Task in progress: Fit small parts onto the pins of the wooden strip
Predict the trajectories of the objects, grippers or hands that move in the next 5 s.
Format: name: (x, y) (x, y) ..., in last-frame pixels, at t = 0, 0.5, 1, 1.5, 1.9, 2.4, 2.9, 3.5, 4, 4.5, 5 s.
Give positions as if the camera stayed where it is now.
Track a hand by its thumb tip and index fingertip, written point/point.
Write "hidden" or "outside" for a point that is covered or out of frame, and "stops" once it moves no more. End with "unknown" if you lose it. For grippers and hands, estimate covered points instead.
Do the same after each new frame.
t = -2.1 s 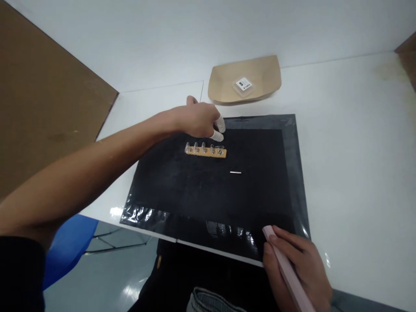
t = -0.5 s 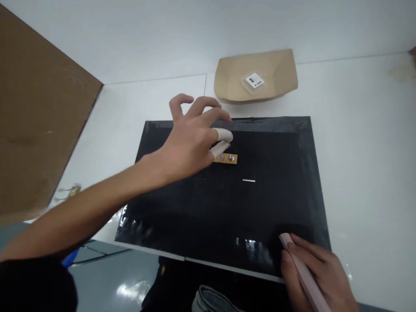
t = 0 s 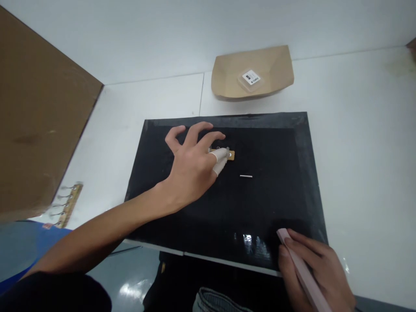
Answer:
long pink stick: (303, 271) (304, 272) (305, 272) (304, 271) (304, 271) (304, 271) (304, 272) (304, 272) (307, 277) (312, 288) (311, 286)
small clear plastic cap: (229, 152) (229, 152) (229, 151) (229, 152) (228, 152) (229, 151) (229, 151) (229, 151) (228, 150) (231, 143) (234, 150)
left hand: (215, 155)/(226, 157) (226, 160)/(230, 149) (226, 154)/(227, 149) (227, 153)/(227, 152) (223, 157)/(220, 156) (229, 151)/(225, 157) (230, 159)/(227, 152) (226, 139)/(227, 142) (220, 131)/(219, 130) (228, 137)/(225, 136) (224, 148)/(225, 151)

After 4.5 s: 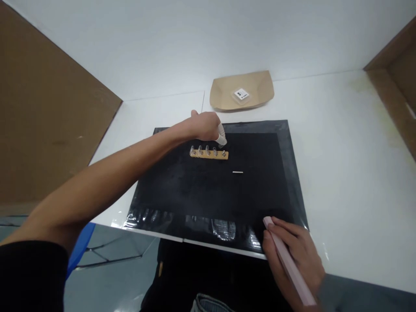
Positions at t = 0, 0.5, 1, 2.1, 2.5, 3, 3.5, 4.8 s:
left hand: (223, 141)/(221, 140) (219, 149)/(220, 152) (220, 154)/(219, 157) (226, 155)/(223, 156) (228, 151)/(225, 156) (224, 152)/(224, 152) (221, 148)/(222, 151) (222, 145)/(223, 149)

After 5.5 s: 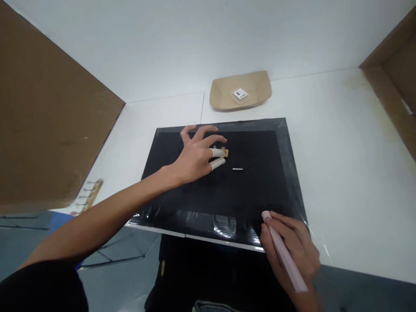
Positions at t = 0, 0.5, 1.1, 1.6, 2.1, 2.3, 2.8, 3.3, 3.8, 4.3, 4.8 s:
left hand: (224, 156)/(224, 156) (222, 159)/(220, 150) (222, 161)/(214, 164) (221, 161)/(218, 165) (220, 154)/(218, 158) (221, 148)/(217, 155) (223, 149)/(219, 157) (219, 148)/(218, 152) (217, 146)/(215, 148) (218, 143)/(217, 141) (216, 140)/(222, 135)

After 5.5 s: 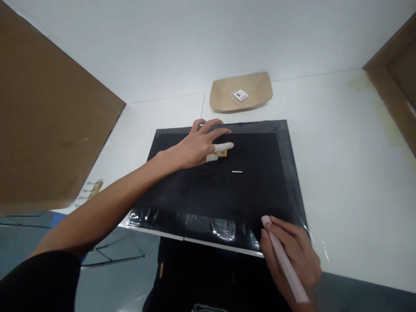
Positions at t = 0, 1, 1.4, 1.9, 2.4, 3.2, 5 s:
long pink stick: (285, 258) (284, 258) (284, 258) (284, 259) (284, 258) (291, 246) (205, 211)
left hand: (212, 155)/(228, 150) (221, 152)/(225, 148) (221, 153)/(225, 148) (220, 153)/(227, 146) (216, 164)/(224, 125) (2, 239)/(99, 188) (110, 235)/(151, 181)
right hand: (265, 229)/(265, 224) (265, 228)/(265, 224) (265, 228)/(264, 224) (265, 228)/(265, 224) (265, 229)/(265, 224) (271, 225)/(279, 215) (186, 239)/(203, 201)

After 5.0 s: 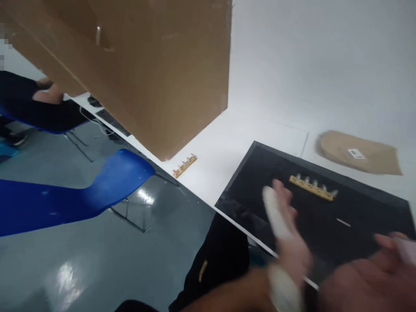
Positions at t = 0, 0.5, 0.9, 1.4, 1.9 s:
long pink stick: (406, 250) outside outside outside outside
left hand: (297, 218)/(273, 183) (248, 177)/(239, 168) (264, 201)/(239, 165) (300, 174)/(292, 147) (292, 183)/(285, 160)

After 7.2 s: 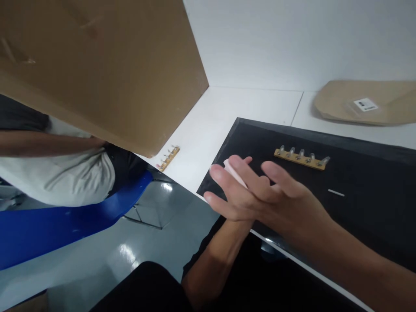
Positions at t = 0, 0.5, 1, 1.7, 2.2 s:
long pink stick: (235, 173) (249, 185) (269, 189) (262, 211) (265, 222)

